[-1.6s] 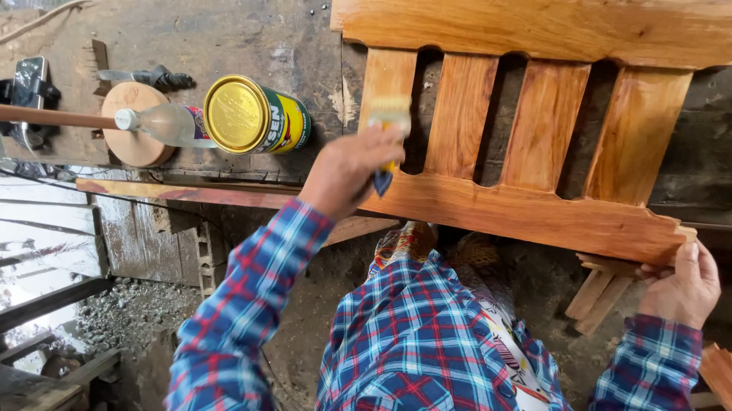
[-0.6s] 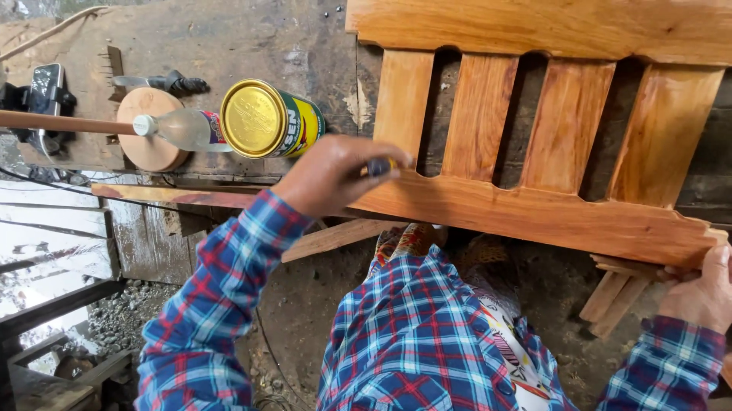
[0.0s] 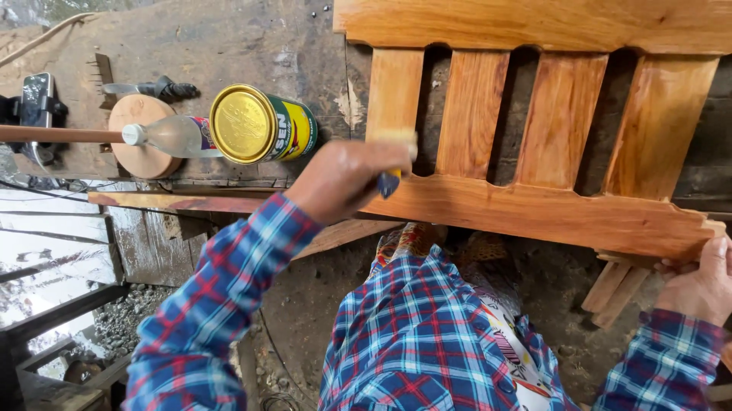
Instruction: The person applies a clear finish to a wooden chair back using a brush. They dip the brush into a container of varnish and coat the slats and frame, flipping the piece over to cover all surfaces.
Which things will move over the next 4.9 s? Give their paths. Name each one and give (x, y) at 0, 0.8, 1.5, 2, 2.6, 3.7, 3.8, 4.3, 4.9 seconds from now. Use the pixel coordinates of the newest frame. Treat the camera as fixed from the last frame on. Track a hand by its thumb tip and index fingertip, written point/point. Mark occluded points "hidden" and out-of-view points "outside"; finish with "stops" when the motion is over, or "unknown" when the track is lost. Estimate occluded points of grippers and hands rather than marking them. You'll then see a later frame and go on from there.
paintbrush with yellow and blue handle: (392, 163) (418, 72) (410, 117) (423, 52) (442, 112) (439, 32) (434, 31) (405, 76) (389, 175)
left hand: (381, 175)/(410, 168) (427, 80)/(424, 72) (425, 102)/(404, 101) (439, 37)/(429, 6) (453, 116)/(442, 96) (457, 18)/(440, 9) (451, 19)/(433, 17) (419, 84)/(418, 68) (393, 187)/(409, 169)
right hand: (722, 239)/(708, 236) (707, 235)/(700, 233) (706, 246)/(700, 242) (727, 258)/(718, 248) outside/(723, 245) (730, 248)/(721, 244) outside/(723, 239) (720, 238)/(719, 234) (718, 236)/(721, 235)

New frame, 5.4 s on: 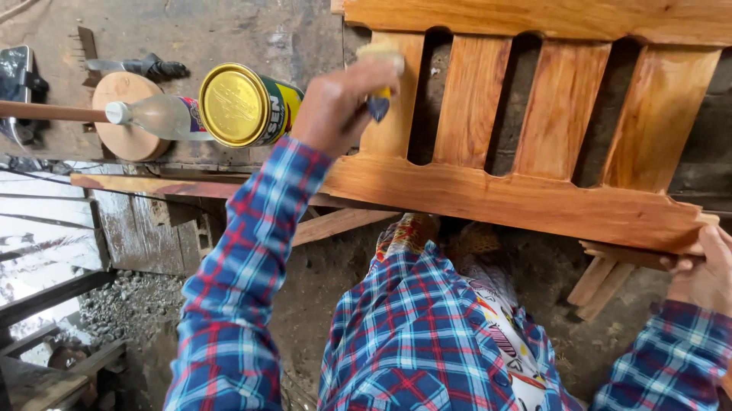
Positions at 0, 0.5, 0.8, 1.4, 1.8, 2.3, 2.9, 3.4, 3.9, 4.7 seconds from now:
paintbrush with yellow and blue handle: (381, 80) (391, 82) (413, 106) (378, 101) (360, 170) (335, 141) (385, 129) (406, 161) (416, 229) (359, 259)
slatted wooden chair back: (515, 105) (519, 100) (519, 102) (514, 103) (517, 101) (520, 95) (516, 99) (509, 98) (500, 92) (520, 86)
left hand: (376, 98)/(396, 89) (401, 95)/(404, 76) (420, 110)/(431, 109) (385, 112)/(390, 102) (367, 183)/(372, 170) (345, 134)/(340, 132) (393, 124)/(390, 123) (404, 154)/(405, 149) (407, 217)/(403, 216) (346, 237)/(335, 222)
right hand: (708, 229)/(709, 227) (718, 242)/(708, 241) (712, 257)/(699, 250) (708, 257)/(692, 252) (694, 252)/(679, 246) (708, 249)/(697, 237) (703, 239)/(697, 236) (699, 223)/(691, 221) (691, 209)/(692, 193) outside

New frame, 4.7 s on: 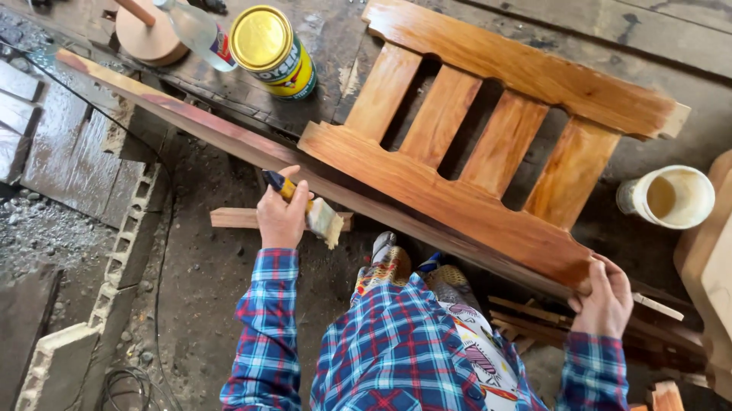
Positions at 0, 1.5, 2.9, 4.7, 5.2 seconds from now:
paintbrush with yellow and blue handle: (305, 208) (308, 175) outside (315, 9) (247, 146)
slatted wooden chair back: (475, 130) (484, 115) (560, 20) (558, 16) (494, 85)
left hand: (303, 183)/(299, 168) (300, 144)/(300, 148) outside outside (214, 85)/(223, 88)
right hand: (597, 261)/(594, 260) (655, 249)/(643, 249) outside unknown

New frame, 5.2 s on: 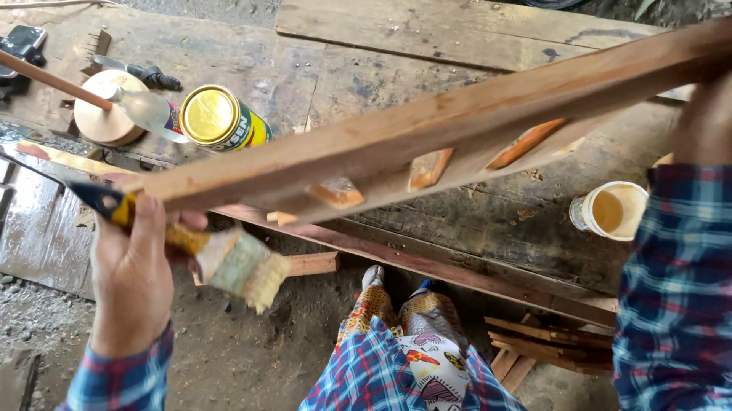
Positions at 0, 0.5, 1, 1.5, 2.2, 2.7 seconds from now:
paintbrush with yellow and blue handle: (189, 242) (192, 269) (197, 278) (193, 265) (184, 226) (186, 238)
slatted wooden chair back: (423, 148) (418, 166) (418, 172) (421, 169) (406, 155) (409, 158)
left hand: (144, 194)/(159, 190) (146, 234)/(150, 219) (148, 247)/(149, 229) (141, 232)/(138, 214) (132, 182)/(137, 169) (135, 199)/(146, 188)

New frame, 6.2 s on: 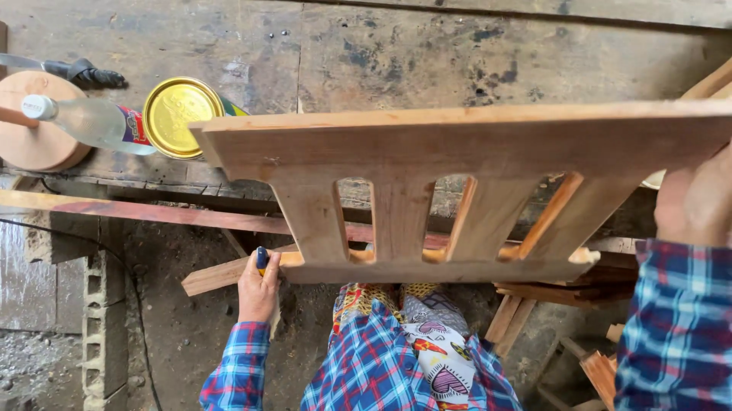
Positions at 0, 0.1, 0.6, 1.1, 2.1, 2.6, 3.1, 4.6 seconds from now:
paintbrush with yellow and blue handle: (267, 280) (266, 280) (258, 275) (265, 274) (270, 255) (266, 253) (225, 287) (426, 183)
slatted wooden chair back: (448, 205) (447, 216) (430, 222) (424, 208) (435, 175) (432, 164) stops
left hand: (276, 255)/(277, 262) (276, 258)/(277, 263) (271, 258)/(268, 262) (275, 259)/(274, 266) (282, 240)/(278, 253) (281, 240)/(276, 252) (217, 260)/(216, 275) (435, 200)/(446, 172)
right hand: outside/(720, 76) outside/(689, 112) (660, 150)/(650, 156) (620, 119)/(636, 146) (604, 65)/(616, 100) (623, 50)/(635, 60) (578, 220)/(582, 207) (583, 260)/(585, 255)

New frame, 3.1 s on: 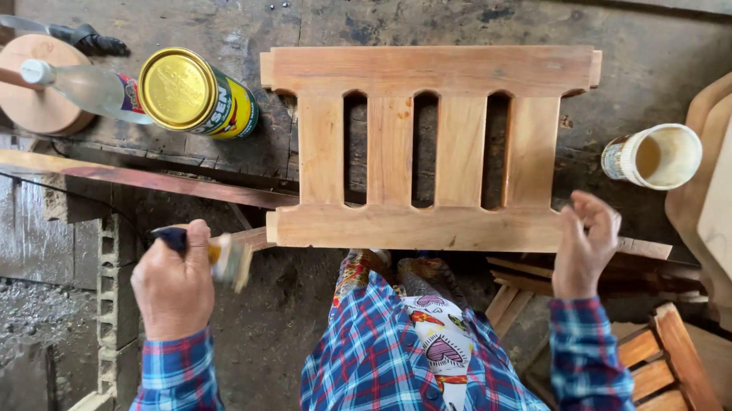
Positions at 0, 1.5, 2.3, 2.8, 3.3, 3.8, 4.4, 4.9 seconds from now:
paintbrush with yellow and blue handle: (212, 252) (411, 163) (402, 143) (398, 152) (448, 195) (472, 140) (481, 115) (496, 198)
left hand: (204, 226)/(205, 241) (419, 181)/(432, 154) (419, 163)/(415, 146) (413, 168)/(415, 147) (455, 212)/(456, 194) (464, 128)/(461, 129) (480, 106)/(476, 105) (495, 191)/(493, 189)
right hand: (569, 212)/(574, 198) (572, 253)/(575, 247) (562, 263)/(570, 248) (528, 271)/(535, 258) (573, 270)/(588, 256) (590, 250)/(608, 233) (603, 252)/(616, 236) (600, 244)/(612, 228)

